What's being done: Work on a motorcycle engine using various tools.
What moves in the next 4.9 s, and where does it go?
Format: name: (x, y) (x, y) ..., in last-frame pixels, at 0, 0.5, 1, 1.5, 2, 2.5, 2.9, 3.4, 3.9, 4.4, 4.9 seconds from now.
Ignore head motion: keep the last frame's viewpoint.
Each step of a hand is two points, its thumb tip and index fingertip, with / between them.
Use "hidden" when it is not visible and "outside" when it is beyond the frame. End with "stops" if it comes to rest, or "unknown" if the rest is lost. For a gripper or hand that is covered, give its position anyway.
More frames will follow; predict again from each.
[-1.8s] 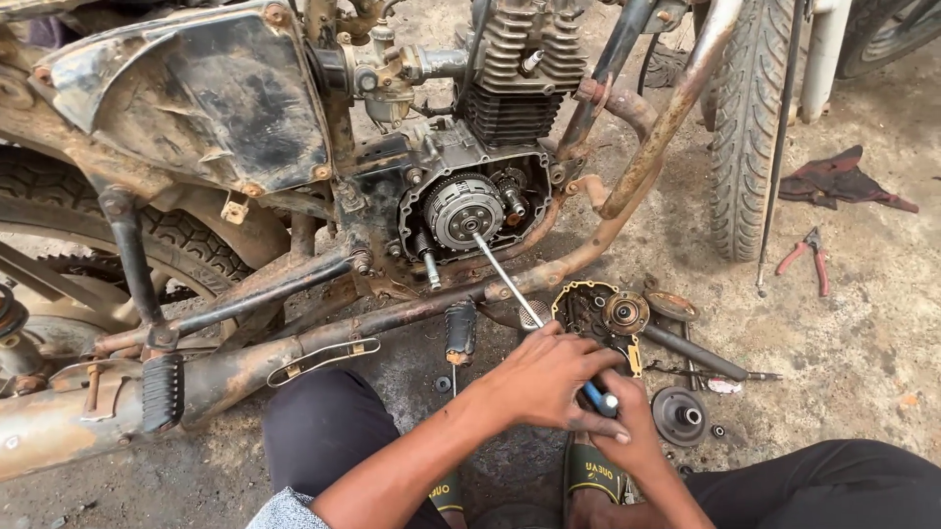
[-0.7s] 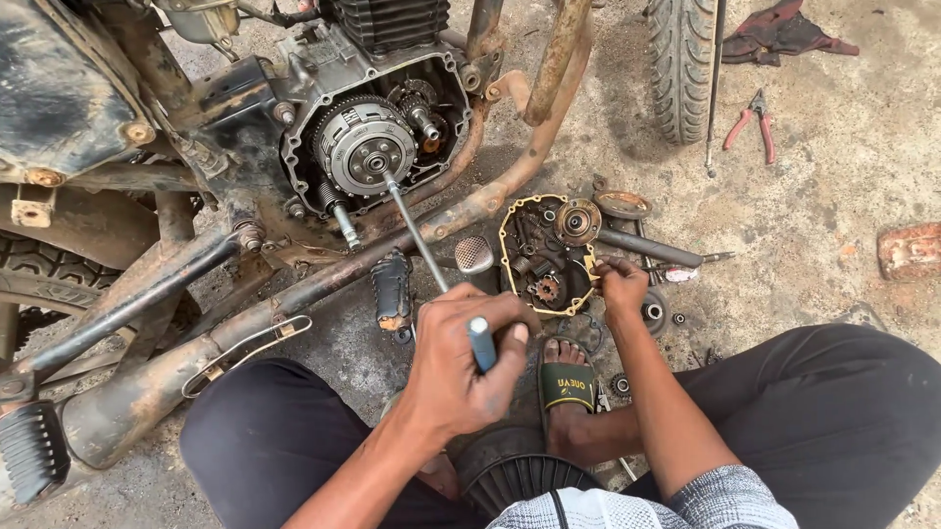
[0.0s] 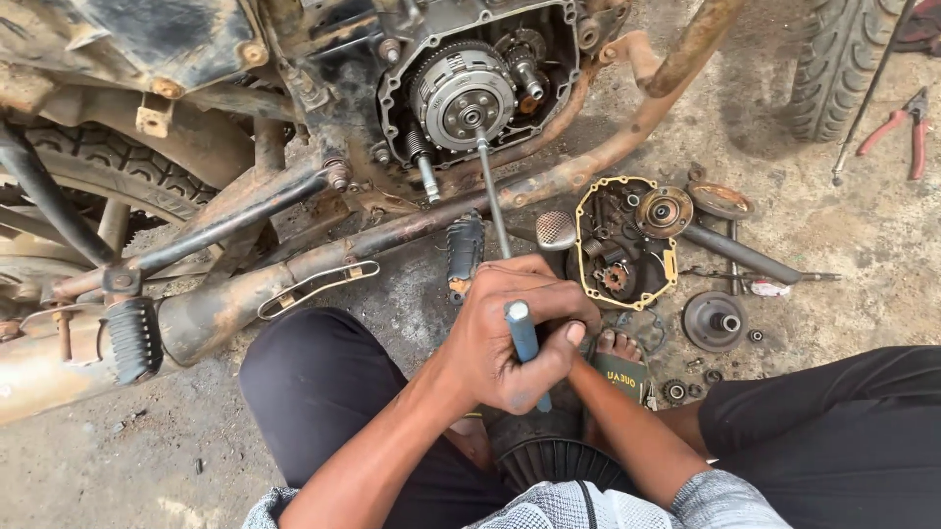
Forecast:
blue T-handle socket wrench: (504, 250) (487, 234) (483, 228) (470, 225) (450, 243) (466, 260) (464, 258) (476, 263) (479, 262) (485, 281) (490, 277)
thin metal rod tool: hidden hidden hidden hidden (580, 248) (562, 38) outside outside outside outside outside
left hand: (567, 340)/(584, 329) (539, 335)/(557, 321) (537, 341)/(549, 335) (517, 335)/(528, 329) (491, 325)/(507, 315) (516, 341)/(534, 334) (507, 357)/(528, 345) (524, 377)/(545, 364) (528, 378)/(555, 365) (568, 377)/(564, 363) (594, 326)/(580, 322)
right hand: (523, 300)/(516, 296) (528, 292)/(528, 288) (591, 228)/(588, 223) (502, 273)/(508, 256) (576, 250)/(586, 232) (583, 45)/(590, 22) outside outside outside (627, 222)/(611, 210) (550, 450)/(563, 419)

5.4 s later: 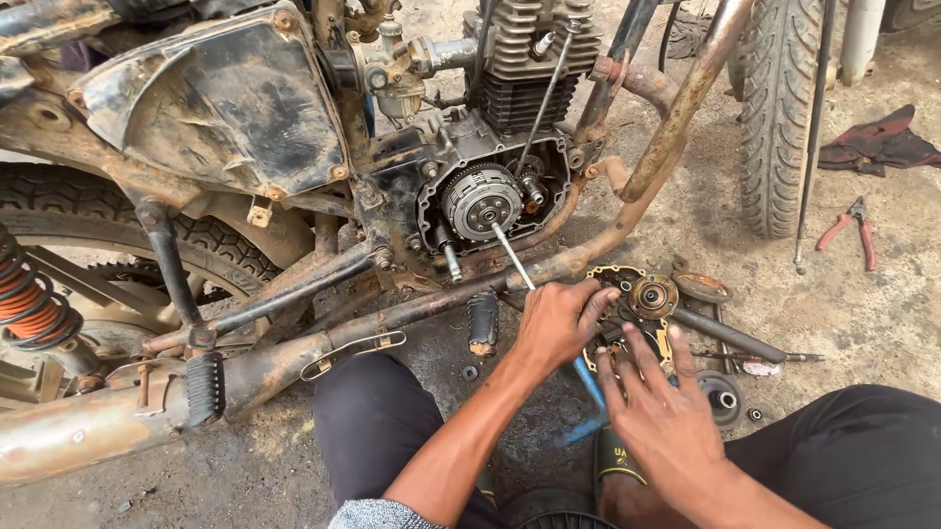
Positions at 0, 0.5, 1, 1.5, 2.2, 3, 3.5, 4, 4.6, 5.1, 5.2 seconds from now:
blue T-handle socket wrench: (535, 294) (554, 298) (532, 316) (532, 324) (534, 325) (539, 324) (560, 310) (548, 312) (547, 323) (554, 311) (558, 315)
left hand: (618, 294)/(603, 299) (609, 281)/(593, 291) (557, 398)/(572, 346) (570, 430)/(605, 398) (573, 419)/(602, 405) (604, 423)/(619, 389) (613, 443)/(626, 350) (600, 458)/(617, 344) (600, 439)/(608, 353) (626, 426)/(623, 351) (626, 417)/(622, 355)
right hand: (628, 406)/(603, 349) (594, 376)/(595, 351) (558, 409)/(561, 368) (538, 432)/(539, 403) (547, 425)/(548, 407) (562, 418)/(569, 390) (587, 406)/(596, 384) (566, 415)/(583, 384) (564, 413)/(576, 391) (577, 408)/(593, 394) (577, 406)/(595, 391)

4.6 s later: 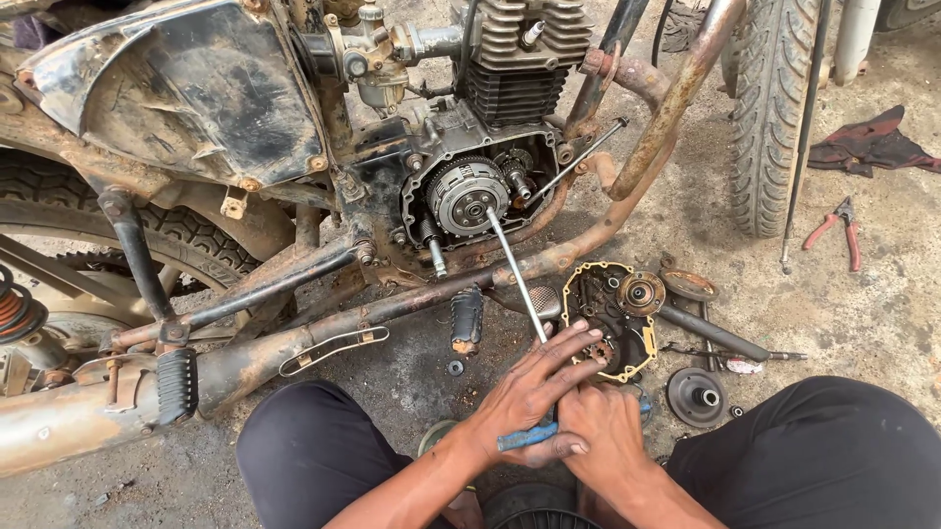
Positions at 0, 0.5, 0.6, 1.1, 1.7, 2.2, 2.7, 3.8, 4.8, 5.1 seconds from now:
blue T-handle socket wrench: (538, 326) (545, 313) (550, 318) (547, 320) (539, 305) (536, 300) (543, 311) (542, 308) (535, 296) (519, 325)
thin metal rod tool: (573, 163) (573, 163) (573, 163) (573, 163) (571, 168) (569, 166) (573, 108) (536, 109) (540, 98) (540, 102)
left hand: (589, 450)/(599, 360) (616, 436)/(615, 358) (617, 428)/(614, 362) (615, 423)/(618, 359) (611, 413)/(607, 357) (610, 421)/(605, 375) (612, 421)/(608, 379) (620, 422)/(610, 393) (623, 403)/(608, 407) (603, 398)/(572, 398)
right hand: (554, 418)/(567, 395) (567, 412)/(584, 398) (567, 411)/(586, 396) (578, 415)/(586, 383) (558, 194)/(555, 202) (554, 187)/(551, 194) (542, 153)/(538, 140) (520, 152)/(522, 148) stops

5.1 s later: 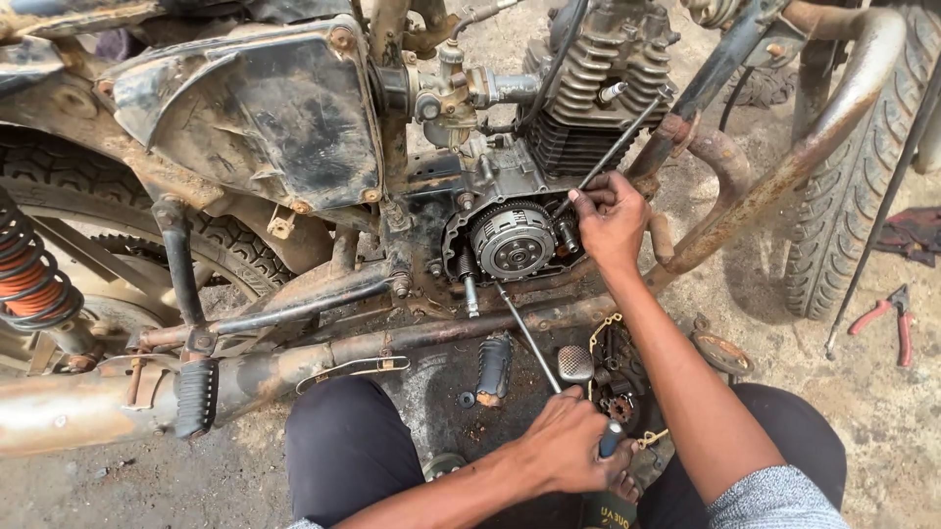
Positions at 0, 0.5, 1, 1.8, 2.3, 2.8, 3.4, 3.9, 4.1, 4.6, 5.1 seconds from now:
blue T-handle socket wrench: (550, 376) (571, 371) (571, 378) (578, 368) (572, 373) (575, 371) (581, 367) stops
left hand: (634, 473)/(598, 464) (654, 514)/(618, 509) (646, 512)/(619, 508) (666, 513)/(639, 497) (666, 528)/(617, 509) outside/(598, 493) (687, 518)/(662, 493) (678, 520)/(664, 496) (679, 522)/(657, 497) (676, 523)/(653, 498) (694, 511)/(667, 473)

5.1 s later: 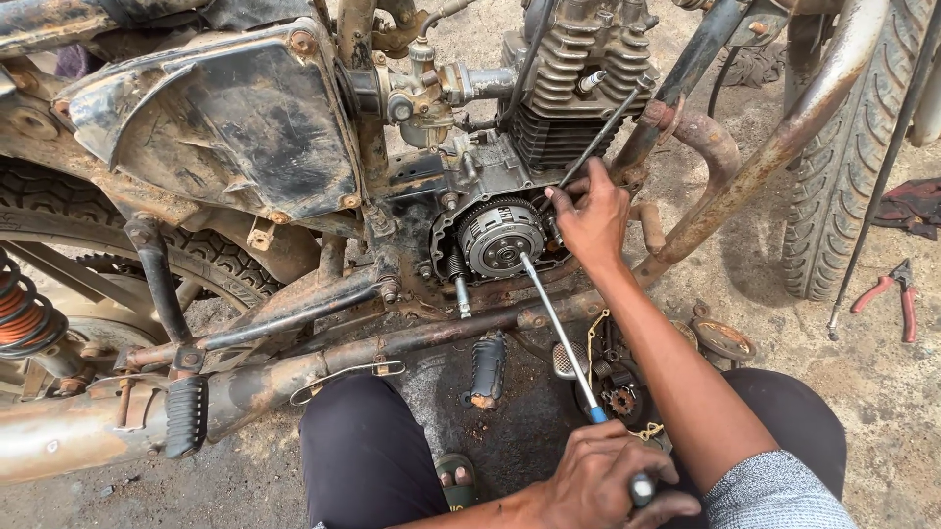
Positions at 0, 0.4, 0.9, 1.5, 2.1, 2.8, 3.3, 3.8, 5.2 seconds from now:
thin metal rod tool: (593, 145) (593, 142) (591, 142) (587, 140) (587, 142) (587, 139) (611, 280) stops
left hand: (692, 516)/(664, 476) (670, 494)/(654, 466) (622, 510)/(656, 465) (660, 480)/(665, 441) (670, 493)/(681, 453) (656, 496)/(672, 451) (636, 494)/(672, 432) (637, 482)/(662, 445) (481, 267)/(522, 221)
right hand: (552, 190)/(570, 185) (552, 190)/(566, 179) (548, 190)/(563, 182) (546, 188)/(561, 181) (548, 189)/(564, 184) (546, 187)/(562, 180) (591, 254)/(581, 225) (616, 514)/(613, 500) (589, 473)/(576, 412)

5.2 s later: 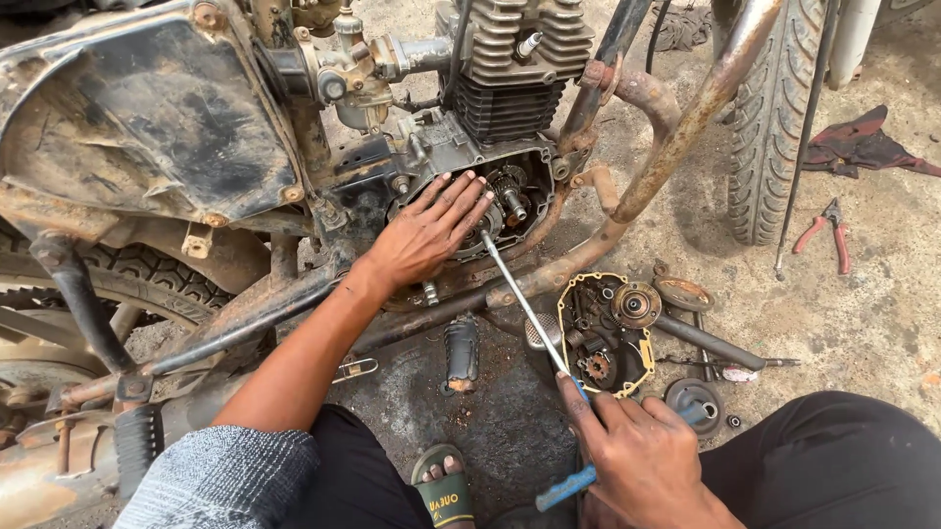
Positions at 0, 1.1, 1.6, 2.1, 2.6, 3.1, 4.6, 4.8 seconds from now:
blue T-handle socket wrench: (550, 347) (548, 362) (558, 344) (569, 340) (565, 348) stops
right hand: (582, 434)/(562, 376) (562, 438)/(574, 400) (605, 445)/(592, 367) (614, 432)/(609, 367) (602, 436)/(597, 368) (623, 432)/(594, 363) (626, 418)/(591, 365) (617, 421)/(590, 368)

